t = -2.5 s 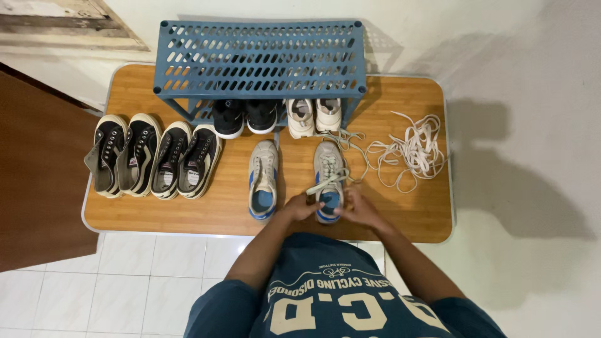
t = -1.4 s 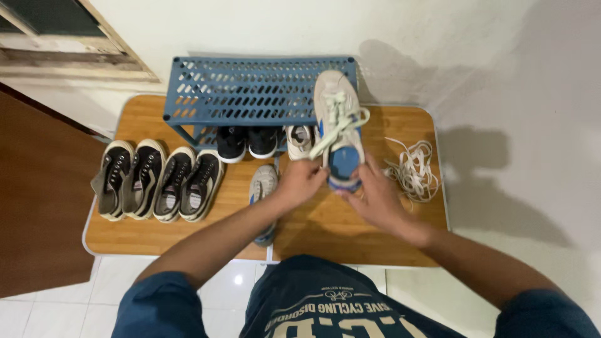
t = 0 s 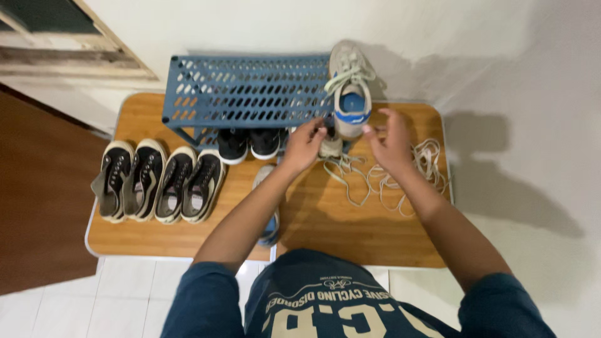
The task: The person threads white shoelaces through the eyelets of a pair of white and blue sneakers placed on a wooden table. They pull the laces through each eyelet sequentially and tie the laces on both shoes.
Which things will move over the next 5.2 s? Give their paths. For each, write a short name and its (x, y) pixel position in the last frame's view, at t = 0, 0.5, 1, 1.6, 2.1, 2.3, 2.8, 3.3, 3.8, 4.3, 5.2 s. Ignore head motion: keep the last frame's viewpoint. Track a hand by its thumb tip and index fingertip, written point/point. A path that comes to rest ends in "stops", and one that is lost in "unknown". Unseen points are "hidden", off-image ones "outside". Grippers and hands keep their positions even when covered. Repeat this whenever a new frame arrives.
white and blue sneaker: (267, 205) (264, 208) (274, 214) (304, 220) (306, 223) (306, 223) (306, 223) (315, 222) (317, 221) stops
white shoelace: (347, 173) (341, 173) (339, 187) (338, 187) (343, 195) (352, 193) (354, 191) (355, 185) (358, 186) stops
left hand: (323, 131)/(322, 121) (259, 217)/(246, 207) (263, 232)/(264, 230) (297, 236)/(295, 222) (314, 221)/(312, 220) (300, 218)/(298, 218) (330, 234)/(326, 234) (310, 213)/(307, 210) (312, 207)/(307, 204) (311, 210)/(309, 203) (317, 206)/(310, 201)
right hand: (364, 131)/(380, 112) (343, 203)/(347, 200) (354, 228)/(357, 223) (341, 226)/(343, 222) (357, 217)/(358, 215) (379, 209)/(381, 208) (329, 232)/(329, 231) (323, 214)/(324, 213) (321, 208)/(320, 206) stops

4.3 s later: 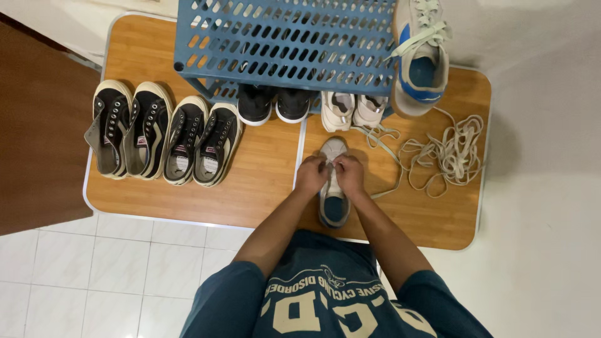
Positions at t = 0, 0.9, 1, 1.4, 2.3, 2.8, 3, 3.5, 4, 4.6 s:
white shoelace: (386, 149) (387, 146) (387, 145) (388, 144) (391, 146) (390, 146) (388, 146) (378, 147) (372, 144) (364, 153)
left hand: (327, 168)/(325, 159) (334, 164)/(326, 157) (334, 164)/(326, 156) (335, 160)/(328, 151) (324, 162)/(322, 157) (326, 164)/(322, 157) (326, 161)/(321, 157) (287, 144)/(286, 143) (278, 155)/(268, 150) (287, 147)/(287, 148)
right hand: (337, 164)/(336, 161) (337, 161)/(335, 160) (337, 161)/(334, 160) (334, 160)/(333, 157) (329, 161)/(330, 160) (331, 163)/(330, 159) (330, 162)/(330, 159) (332, 164)/(331, 161) (336, 169)/(345, 156) (346, 175)/(353, 181)

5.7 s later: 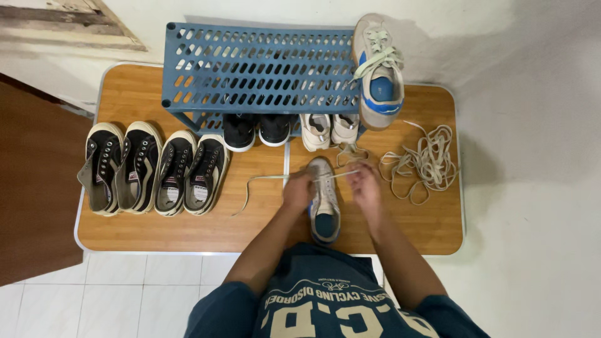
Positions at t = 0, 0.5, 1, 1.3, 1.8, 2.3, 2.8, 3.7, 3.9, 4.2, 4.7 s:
white shoelace: (338, 172) (331, 169) (330, 177) (325, 176) (285, 183) (289, 183) (288, 186) (267, 185) (284, 186) (269, 187) (275, 188)
left hand: (312, 186)/(311, 181) (329, 191)/(325, 174) (318, 189)/(316, 183) (259, 183)/(255, 188) (323, 179)/(323, 171) (310, 190)/(306, 191) (268, 188)/(258, 193) (295, 159)/(299, 159) (269, 157)/(268, 155) (307, 178)/(307, 175) (313, 183)/(313, 182)
right hand: (358, 167)/(358, 165) (342, 173)/(337, 168) (341, 176)/(342, 165) (382, 166)/(381, 159) (339, 173)/(333, 163) (345, 172)/(343, 163) (362, 161)/(364, 151) (320, 184)/(320, 179) (322, 185)/(324, 179) (318, 186)/(322, 177) (327, 180)/(321, 175)

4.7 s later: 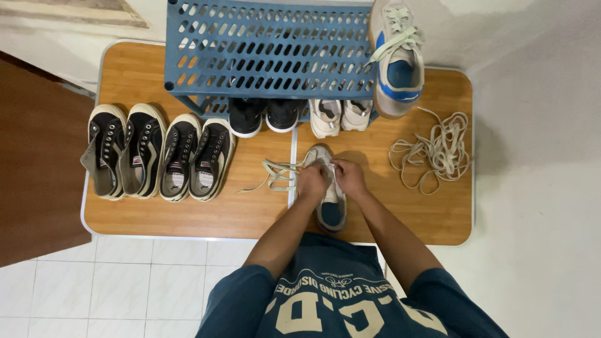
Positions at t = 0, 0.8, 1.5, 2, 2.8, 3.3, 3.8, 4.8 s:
white shoelace: (284, 173) (283, 171) (282, 172) (287, 171) (295, 171) (307, 172) stops
left hand: (324, 170)/(323, 168) (323, 169)/(322, 166) (325, 170)/(323, 169) (329, 166)/(327, 166) (329, 182)/(319, 168) (335, 195)/(320, 187) (322, 201)/(313, 202) (275, 181)/(268, 172)
right hand: (337, 167)/(332, 161) (333, 167)/(329, 160) (331, 168)/(328, 164) (334, 164)/(333, 162) (378, 145)/(380, 145) (386, 158)/(386, 160) (389, 165)/(390, 164) (347, 179)/(348, 175)

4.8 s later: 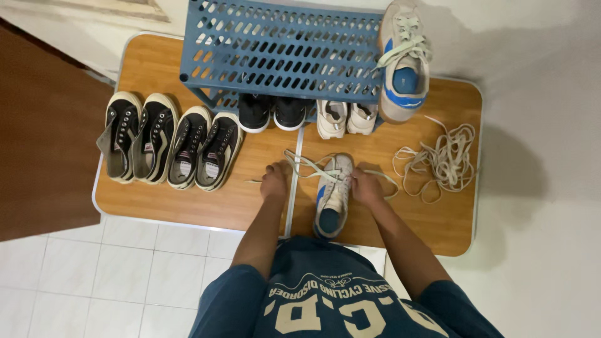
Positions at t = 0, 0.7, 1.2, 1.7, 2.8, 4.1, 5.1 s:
white shoelace: (316, 168) (318, 165) (316, 166) (325, 167) (332, 165) (336, 166) (332, 172)
left hand: (281, 176)/(275, 167) (226, 155)/(219, 158) (271, 152)/(266, 147) (311, 168)/(312, 160) (320, 171)/(320, 160) (336, 192)/(321, 172) (324, 184)/(319, 173)
right hand: (350, 178)/(352, 175) (393, 173)/(395, 171) (353, 168)/(362, 162) (345, 182)/(346, 181) (342, 169)/(341, 161) (385, 160)/(384, 156) (333, 179)/(333, 177)

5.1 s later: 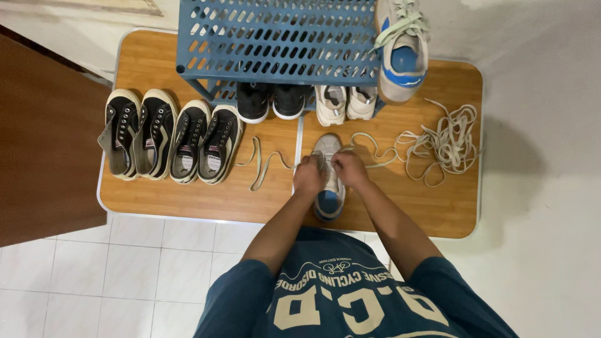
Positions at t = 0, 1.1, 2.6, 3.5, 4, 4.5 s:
white shoelace: (332, 157) (324, 158) (298, 172) (287, 171) (291, 176) (273, 168)
left hand: (324, 170)/(318, 159) (313, 153)/(311, 152) (273, 194)/(267, 196) (311, 185)/(306, 178) (268, 217)/(259, 217) (315, 163)/(313, 148)
right hand: (333, 164)/(333, 162) (329, 164)/(329, 158) (350, 162)/(353, 161) (344, 162)/(346, 162) (348, 161)/(350, 161) (339, 166)/(342, 164)

